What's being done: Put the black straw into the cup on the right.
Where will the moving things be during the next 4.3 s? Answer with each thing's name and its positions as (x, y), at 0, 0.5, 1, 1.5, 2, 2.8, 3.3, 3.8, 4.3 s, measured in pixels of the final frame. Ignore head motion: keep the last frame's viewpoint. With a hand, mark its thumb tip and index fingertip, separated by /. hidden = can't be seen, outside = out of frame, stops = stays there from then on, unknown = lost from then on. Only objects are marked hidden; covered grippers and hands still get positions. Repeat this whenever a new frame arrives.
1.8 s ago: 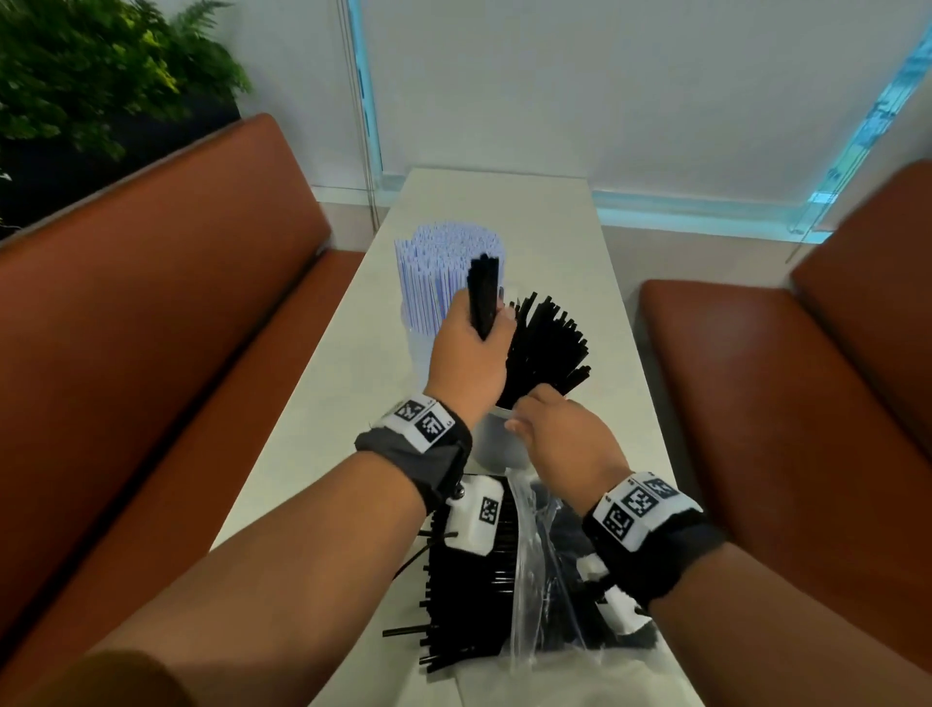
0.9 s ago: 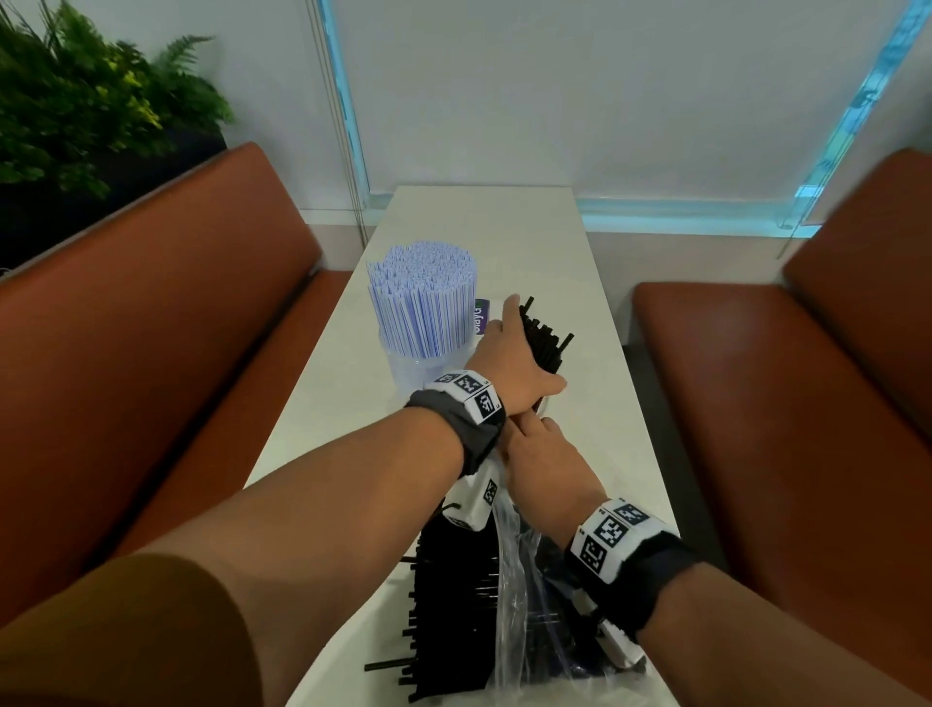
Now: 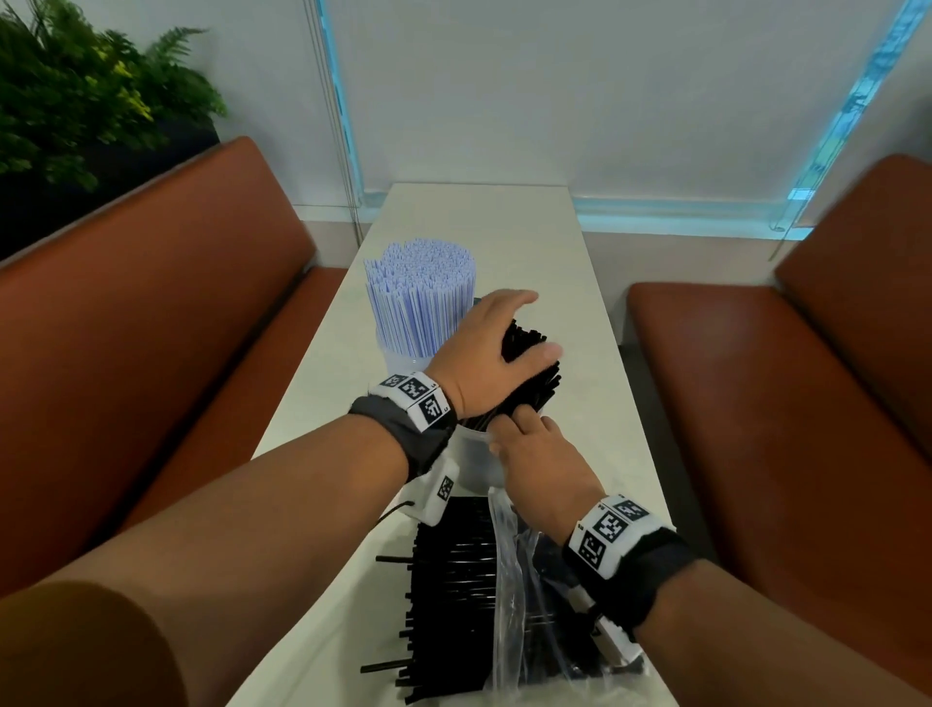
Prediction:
bundle of black straws: hidden hidden hidden hidden hidden (406, 515) (417, 509) (380, 386) (431, 380)
left hand: (553, 345)/(534, 299) (542, 347)/(554, 331) (541, 357)/(536, 319) (452, 410)/(450, 402) (510, 582)/(504, 528) (365, 526)/(374, 505) (451, 514)/(448, 484) (411, 348)/(395, 337) (459, 373)/(445, 358)
right hand: (511, 456)/(490, 430) (510, 455)/(492, 432) (511, 455)/(495, 441) (479, 494)/(519, 494) (515, 513)/(527, 510) (518, 478)/(525, 496) (482, 442)/(459, 457) (519, 422)/(470, 447) (430, 488)/(439, 467)

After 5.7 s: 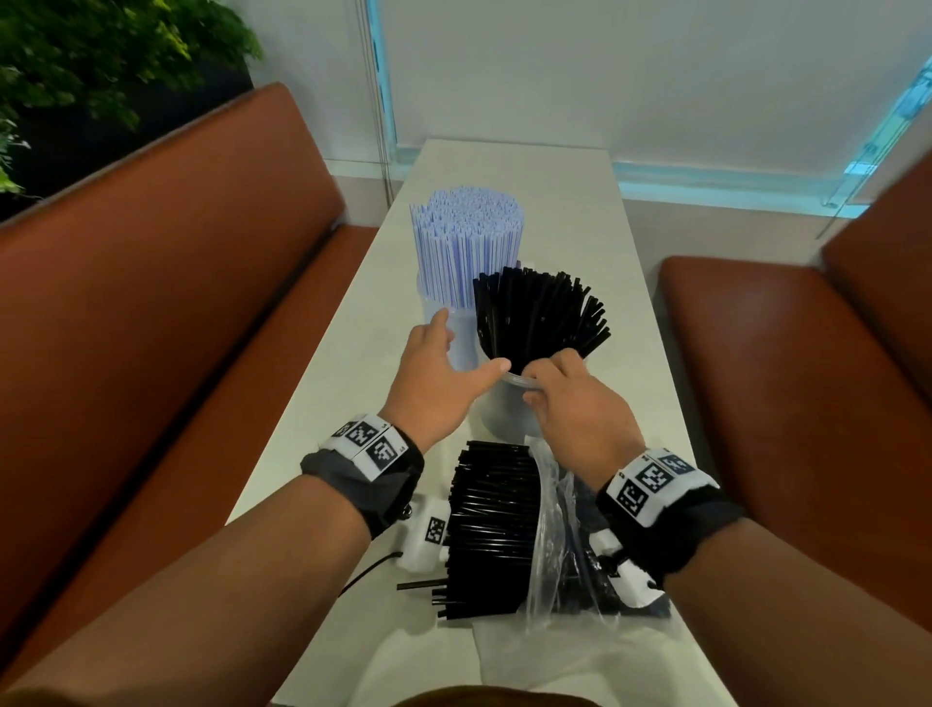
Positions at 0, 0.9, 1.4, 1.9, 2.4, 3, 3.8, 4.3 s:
bundle of black straws: hidden hidden (502, 459) (443, 434) (482, 426) (484, 315) (490, 325) (473, 256)
left hand: (502, 360)/(445, 309) (551, 504)/(547, 483) (488, 476)/(499, 457) (413, 448)/(415, 432) (504, 437)/(511, 413) (516, 288)/(502, 277) (506, 276)/(500, 258) (490, 205)/(482, 212)
right hand: (529, 389)/(530, 381) (561, 452)/(559, 449) (560, 442)/(564, 443) (567, 364)/(551, 381) (541, 371)/(515, 381) (563, 360)/(499, 383) (503, 418)/(516, 421) (526, 388)/(540, 396)

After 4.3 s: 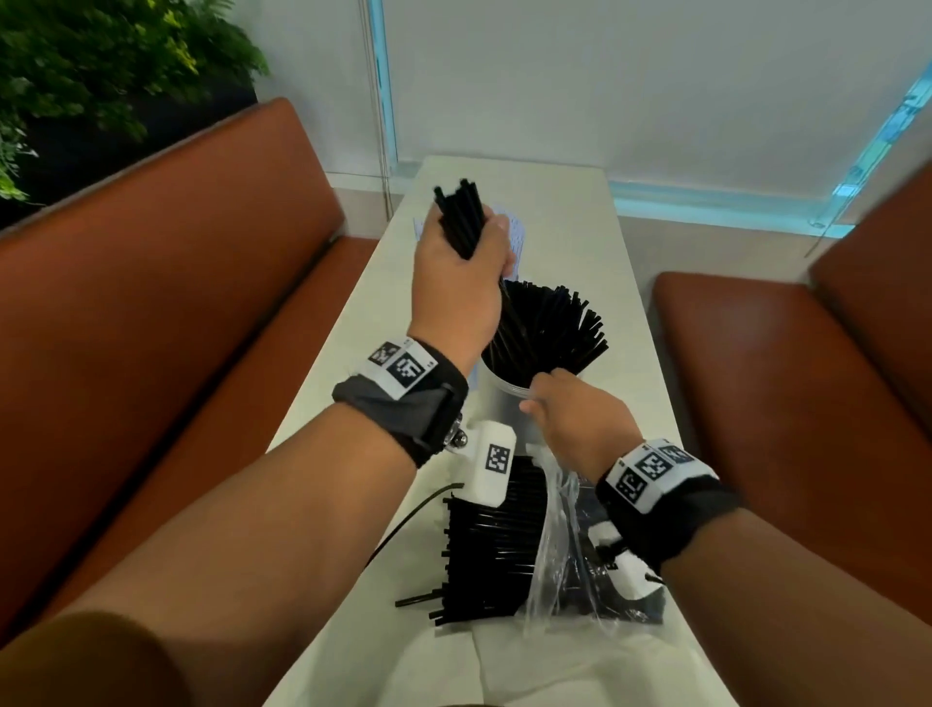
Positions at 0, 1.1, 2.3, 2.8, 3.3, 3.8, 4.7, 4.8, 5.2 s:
bundle of black straws: hidden hidden hidden (456, 458) (468, 459) (483, 404) (486, 345) (493, 341) (472, 289)
clear plastic bag of black straws: (565, 554) (565, 554) (562, 554) (568, 535) (560, 545) stops
left hand: (495, 221)/(487, 228) (560, 349)/(557, 292) (549, 512)/(547, 482) (449, 466)/(455, 452) (451, 481)/(462, 456) (499, 425)/(501, 412) (509, 320)/(500, 295) (513, 315)/(512, 299) (472, 251)/(460, 245)
right hand: (526, 399)/(539, 407) (537, 408)/(523, 385) (560, 462)/(553, 442) (560, 445)/(557, 449) (533, 397)/(507, 407) (593, 383)/(553, 393) (501, 434)/(505, 424) (497, 431)/(512, 421) (526, 401)/(536, 408)

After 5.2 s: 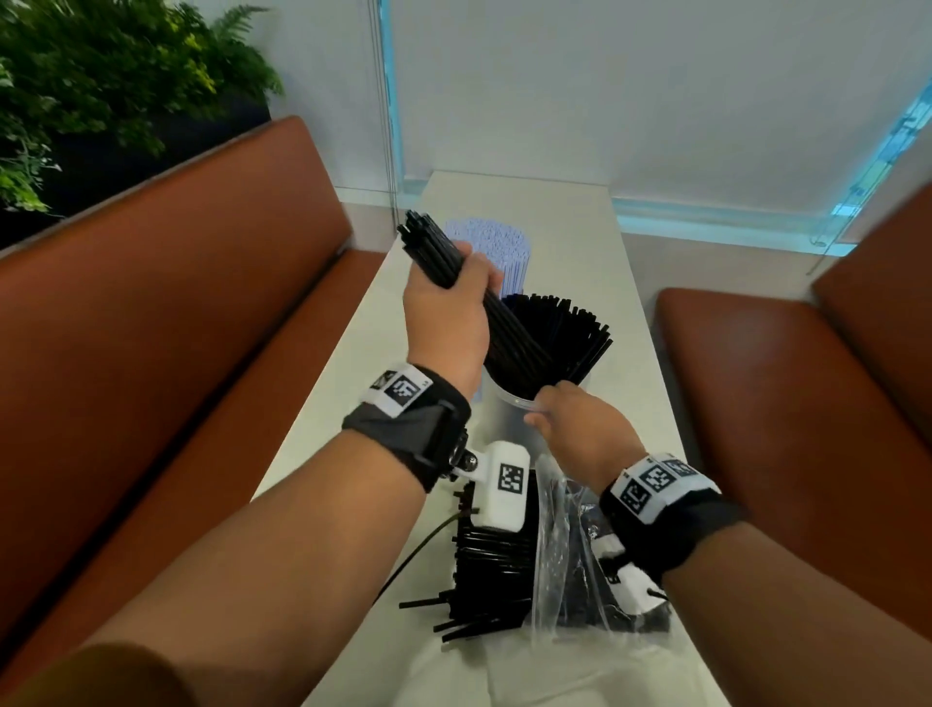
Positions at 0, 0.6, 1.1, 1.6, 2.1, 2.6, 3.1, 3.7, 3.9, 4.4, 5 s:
bundle of black straws: hidden hidden hidden hidden hidden hidden hidden hidden hidden (492, 484) (473, 481)
left hand: (480, 266)/(469, 261) (538, 344)/(485, 288) (561, 362)/(543, 296) (567, 376)/(513, 301) (599, 335)/(579, 297) (598, 356)/(567, 289) (538, 365)/(514, 304) (553, 550)/(552, 509) (554, 548)/(546, 513) (485, 506)/(485, 483) (476, 492)/(478, 471)
right hand: (531, 413)/(540, 420) (532, 417)/(546, 422) (531, 421)/(524, 408) (537, 418)/(523, 412) (535, 420)/(535, 407) (532, 415)/(528, 395) (518, 473)/(550, 474) (560, 498)/(557, 492) (563, 494)/(559, 493) (567, 487)/(565, 489) (542, 424)/(517, 439)

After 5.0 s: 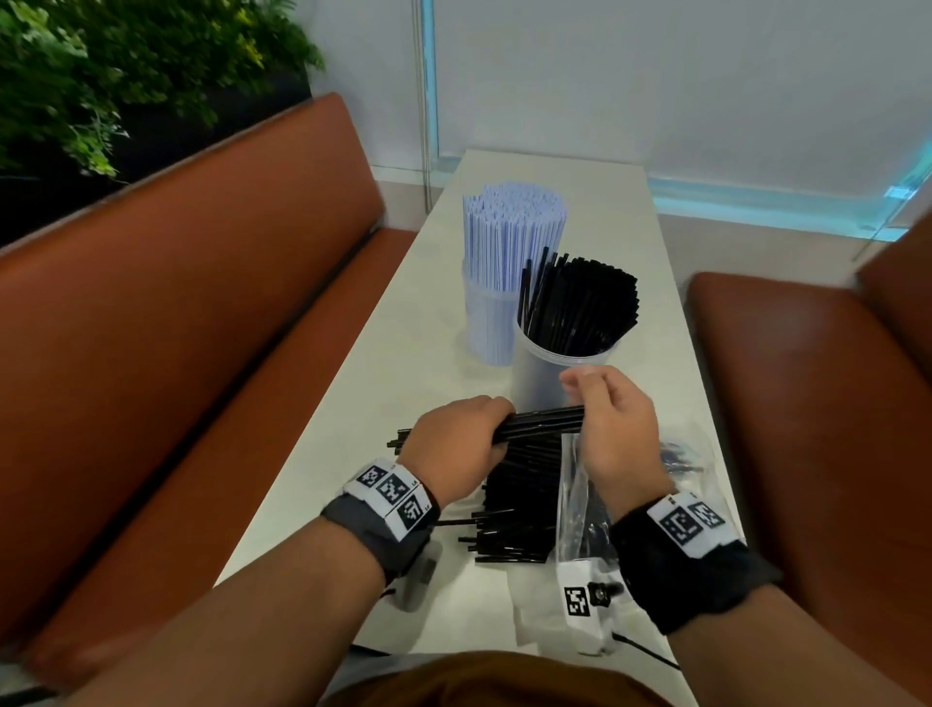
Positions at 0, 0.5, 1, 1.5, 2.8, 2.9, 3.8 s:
bundle of black straws: (507, 427) (516, 309) (527, 317) (498, 228) hidden hidden hidden
clear plastic bag of black straws: (582, 507) (582, 507) (582, 507) (582, 507) (582, 507) (583, 507) (602, 512)
left hand: (509, 437)/(511, 419) (554, 296)/(543, 291) (563, 318)/(551, 315) (500, 178)/(497, 181) (525, 417)/(517, 400) (538, 452)/(533, 431) (573, 474)/(579, 453)
right hand: (577, 370)/(552, 383) (610, 363)/(558, 385) (519, 413)/(524, 401) (560, 376)/(572, 336) (555, 379)/(571, 386) (549, 426)/(581, 433) (594, 419)/(590, 408)

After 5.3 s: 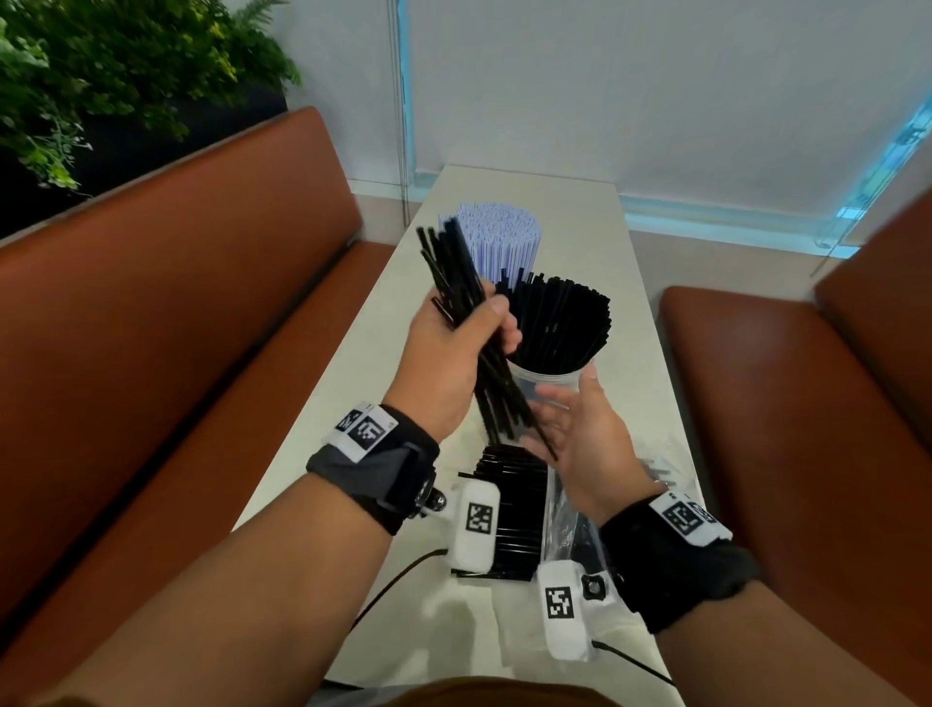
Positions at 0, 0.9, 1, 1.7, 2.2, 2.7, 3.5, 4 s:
bundle of black straws: (478, 335) (496, 360) (496, 363) (503, 255) (507, 276) hidden hidden hidden
left hand: (500, 305)/(492, 299) (504, 308)/(498, 307) (488, 288)/(484, 295) (492, 135)/(493, 177) (527, 212)/(513, 237) (558, 311)/(512, 259) (516, 336)/(508, 311) (534, 505)/(534, 474)
right hand: (586, 366)/(534, 391) (505, 426)/(519, 434) (505, 429)/(522, 440) (545, 386)/(560, 383) (539, 383)/(561, 392) (539, 382)/(561, 391) (540, 381)/(558, 386) (539, 421)/(570, 384)

